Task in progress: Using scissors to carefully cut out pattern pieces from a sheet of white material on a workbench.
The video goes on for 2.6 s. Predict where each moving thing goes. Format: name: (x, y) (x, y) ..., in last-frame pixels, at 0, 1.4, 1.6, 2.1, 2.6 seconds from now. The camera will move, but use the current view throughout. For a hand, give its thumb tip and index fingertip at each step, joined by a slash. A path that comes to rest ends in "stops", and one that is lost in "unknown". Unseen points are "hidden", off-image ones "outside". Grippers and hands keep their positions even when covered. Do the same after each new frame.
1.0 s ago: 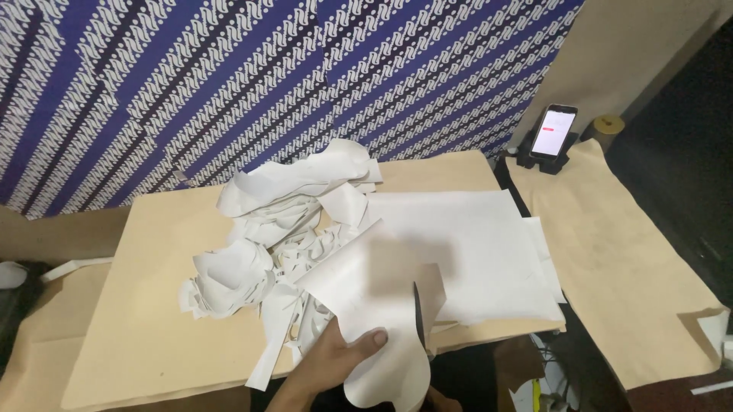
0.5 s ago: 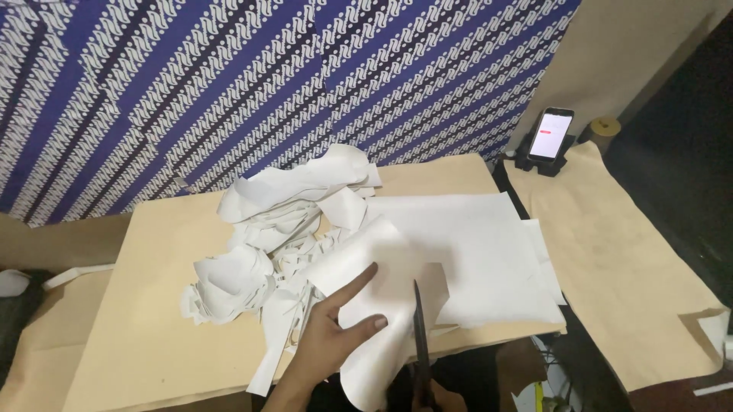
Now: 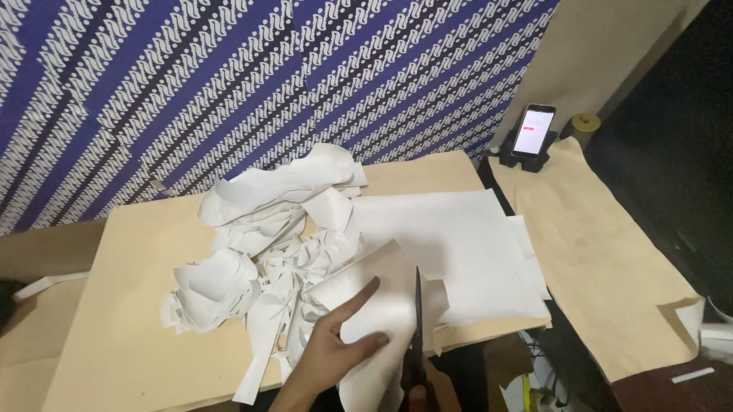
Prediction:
black scissors: (417, 346) (421, 341) (421, 341) (417, 335) (420, 330)
white pattern sheet piece: (372, 315) (358, 315) (358, 319) (358, 324) (365, 320)
left hand: (387, 335)/(377, 281) (360, 324)/(366, 268) (359, 325)/(367, 269) (362, 327)/(367, 269) (368, 325)/(376, 270)
right hand: (409, 363)/(397, 361) (412, 378)/(411, 373) (416, 365)/(414, 363) (412, 373)/(407, 369) (418, 370)/(408, 362)

